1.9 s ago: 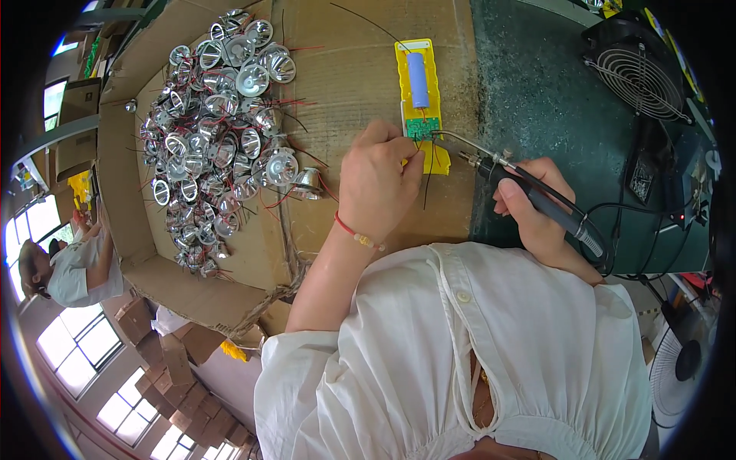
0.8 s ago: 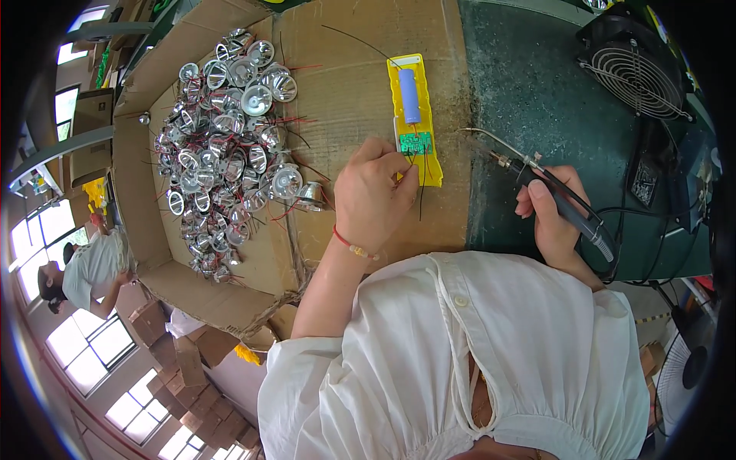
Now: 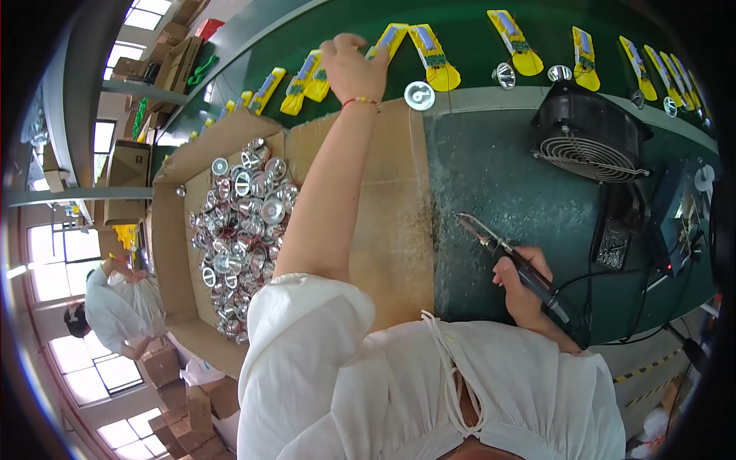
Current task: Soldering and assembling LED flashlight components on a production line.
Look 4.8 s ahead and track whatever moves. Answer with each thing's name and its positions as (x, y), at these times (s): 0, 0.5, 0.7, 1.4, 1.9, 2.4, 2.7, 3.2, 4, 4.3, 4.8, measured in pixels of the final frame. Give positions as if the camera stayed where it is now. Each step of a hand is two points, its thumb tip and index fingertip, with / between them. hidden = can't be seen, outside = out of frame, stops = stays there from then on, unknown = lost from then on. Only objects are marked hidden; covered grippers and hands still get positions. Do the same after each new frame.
soldering iron with solder feeder: (523, 270) (529, 258) (532, 256) (461, 282) (464, 280) (465, 279) (475, 279) (535, 243) (535, 220) (534, 220) (531, 226)
yellow flashlight housing with battery: (386, 46) (380, 192) (382, 225) stops
silver LED reflector with wires: hidden hidden (285, 186) (311, 285) (317, 288) (317, 288) (319, 286) (362, 274) stops
left hand: (387, 54)/(364, 45) (387, 228)/(377, 195) (302, 180)/(286, 168) (358, 249)/(361, 247) (372, 248)/(370, 250) (373, 248)/(372, 252) (374, 242)/(372, 247) (361, 269)/(341, 256) (366, 315)/(359, 317) stops
right hand: (501, 258)/(507, 253) (511, 249)/(516, 244) (512, 244)/(516, 242) (430, 275)/(437, 262) (429, 270)/(438, 264) (433, 267)/(440, 264) (445, 263)/(451, 256) (515, 229)/(514, 225) (514, 207)/(515, 205) (516, 208)/(514, 205) (512, 213)/(510, 209)

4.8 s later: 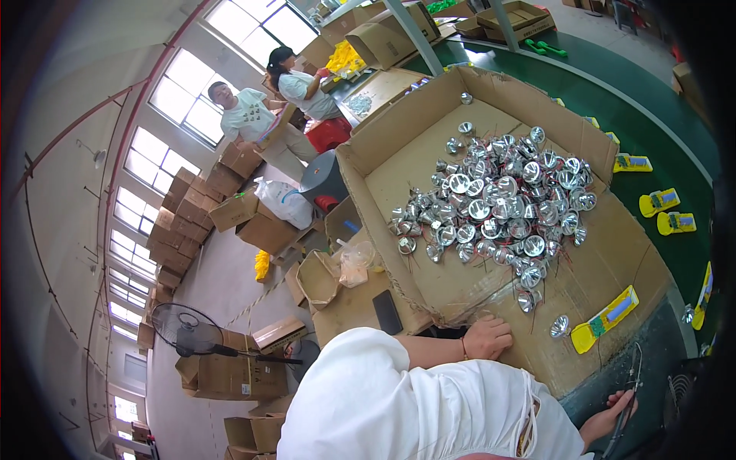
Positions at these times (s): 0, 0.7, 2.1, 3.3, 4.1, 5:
soldering iron with solder feeder: (627, 408) (626, 407) (621, 411) (622, 413) (621, 413) (620, 422)
left hand: (504, 347)/(503, 342) (512, 338)/(509, 337) (548, 340)/(562, 311) (574, 318)/(577, 311) (576, 322)/(570, 322) (573, 328)/(568, 329)

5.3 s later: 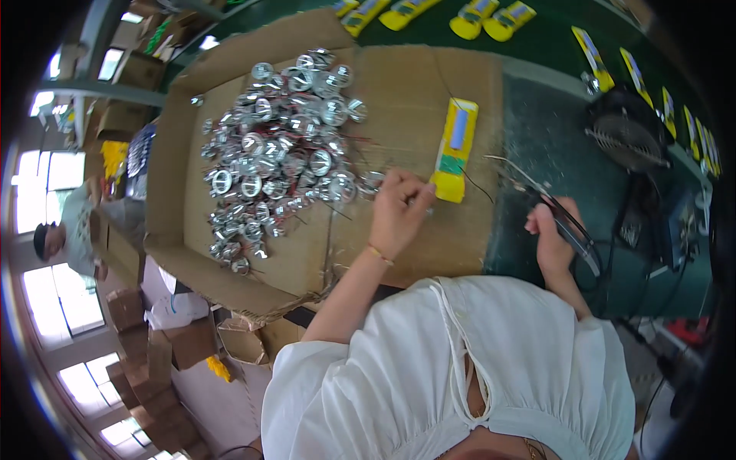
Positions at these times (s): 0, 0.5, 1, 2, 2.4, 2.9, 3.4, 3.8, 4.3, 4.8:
soldering iron with solder feeder: (563, 221) (539, 230) (536, 228) (579, 207) (579, 213) (592, 221) (589, 222) (593, 214) (593, 225) (583, 234)
yellow flashlight housing with battery: (454, 149) (454, 149) (454, 149) (454, 149) (454, 149) (454, 149) (454, 149) (454, 149) (454, 149) (463, 137)
left hand: (432, 187)/(428, 191) (447, 187)/(440, 188) (446, 188)/(440, 190) (413, 244)/(412, 237) (410, 249)/(409, 240) (406, 251)/(406, 240) (403, 248)/(404, 238) (414, 226)/(411, 212) unknown
right hand: (539, 203)/(541, 196) (508, 211)/(512, 209) (508, 210)/(511, 210) (570, 190)/(567, 190) (570, 192)/(565, 191) (581, 200)/(578, 195) (578, 202)/(575, 196) (586, 200)/(584, 195) (583, 205)/(582, 203) (571, 216)/(572, 212)

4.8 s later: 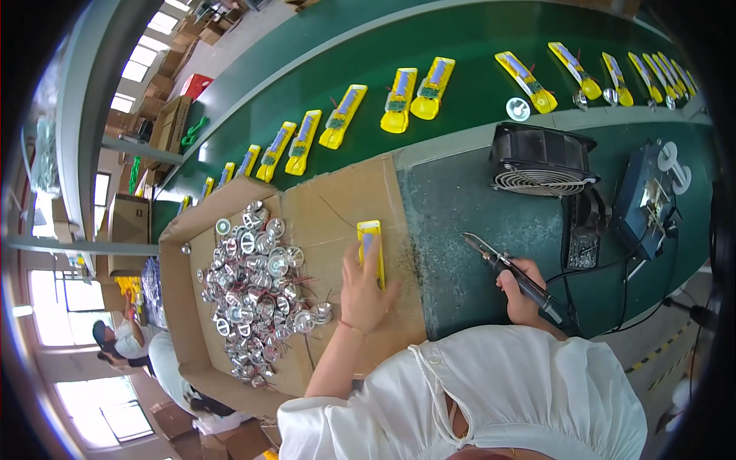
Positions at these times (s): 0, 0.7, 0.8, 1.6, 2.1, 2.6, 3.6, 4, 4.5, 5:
soldering iron with solder feeder: (523, 282) (508, 277) (508, 278) (532, 264) (518, 289) (476, 316) (474, 307) (474, 307) (468, 302) (483, 299)
yellow flashlight housing with battery: (370, 251) (494, 93) stops
yellow flashlight housing with battery: (399, 100) (399, 100) (411, 101) (334, 245) stops
silver LED reflector with wires: (322, 313) (322, 313) (322, 313) (322, 313) (322, 313) (379, 315) (376, 308) (380, 312) stops
left hand: (388, 271)/(369, 232) (437, 73)/(431, 60) (424, 95)/(419, 87) (375, 297)/(368, 290) (304, 292)/(297, 299) (373, 297)/(373, 298) (387, 290)/(384, 294) (387, 291)/(385, 291) (391, 287)/(388, 289) (391, 288)/(388, 291)
right hand: (503, 272)/(507, 264) (500, 280)/(507, 273) (498, 279)/(505, 272) (518, 255)/(518, 251) (502, 280)/(505, 271) (453, 312)/(454, 298) (454, 302)/(459, 293) (451, 302)/(457, 293) (440, 296)/(446, 290) (457, 293)/(460, 287)

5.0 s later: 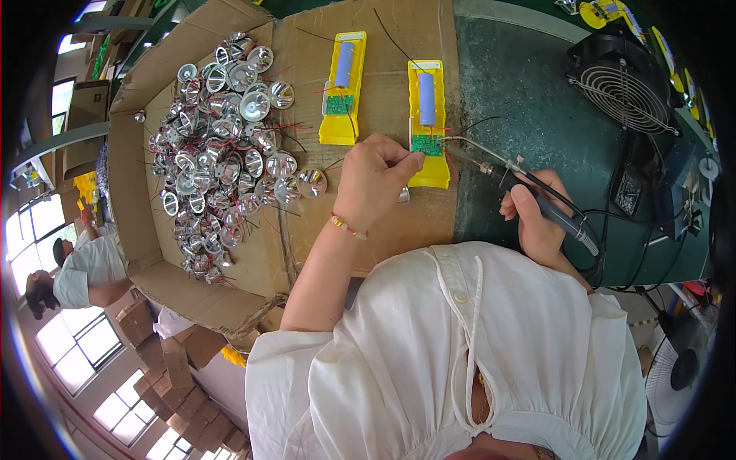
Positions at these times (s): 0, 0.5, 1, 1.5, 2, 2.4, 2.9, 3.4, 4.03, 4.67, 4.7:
soldering iron with solder feeder: (546, 205) (572, 204) (567, 195) (587, 201) (551, 214) (526, 213) (521, 211) (528, 211) (515, 203) (534, 204) (536, 203)
yellow flashlight housing with battery: (428, 123) (457, 80) outside stops
silver LED reflector with wires: (403, 194) (490, 69) outside stops
silver LED reflector with wires: (312, 183) (312, 183) (312, 183) (343, 191) (376, 201) hidden hidden hidden hidden hidden hidden
left hand: (420, 159)/(410, 163) (431, 110)/(423, 113) (391, 37)/outside (344, 147)/(329, 129) (366, 172)/(361, 172) (399, 176)/(394, 178) (402, 176)/(397, 178) (402, 175)/(396, 179) (399, 171)/(393, 174) stops
right hand: (517, 187)/(517, 180) (552, 185)/(554, 181) (550, 176)/(552, 174) (572, 175)/(566, 176) (520, 196)/(521, 188) (489, 199)/(495, 191) (484, 196)/(490, 189) (492, 192)/(496, 185) (476, 188)/(482, 184) (504, 187)/(506, 178) (506, 186)/(509, 178)

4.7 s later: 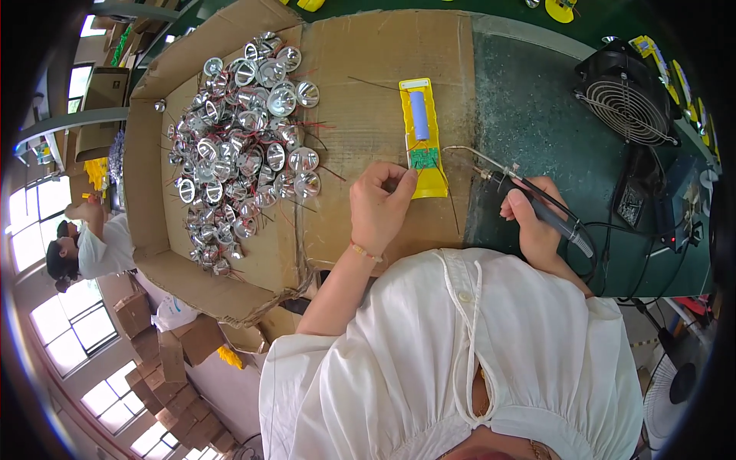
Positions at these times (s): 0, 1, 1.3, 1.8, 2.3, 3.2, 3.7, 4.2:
soldering iron with solder feeder: (541, 207) (547, 200) (544, 198) (549, 202) (567, 194) (537, 216) (534, 205) (548, 207)
yellow flashlight housing with battery: (422, 138) outside (618, 23) stops
yellow flashlight housing with battery: outside outside outside (481, 3) (436, 129) stops
yellow flashlight housing with battery: outside outside outside outside (364, 100) stops
left hand: (409, 172)/(405, 177) (572, 3)/outside outside (465, 1)/(460, 1) (381, 156)/(372, 149) (423, 174)/(418, 176) (429, 168)/(423, 175) (425, 167)/(421, 175)
right hand: (512, 191)/(515, 184) (529, 188)/(539, 185) (528, 188)/(539, 183) (530, 189)/(537, 186) (552, 174)/(554, 171) (506, 198)/(514, 192) (499, 186)/(504, 185) (515, 187)/(518, 182)

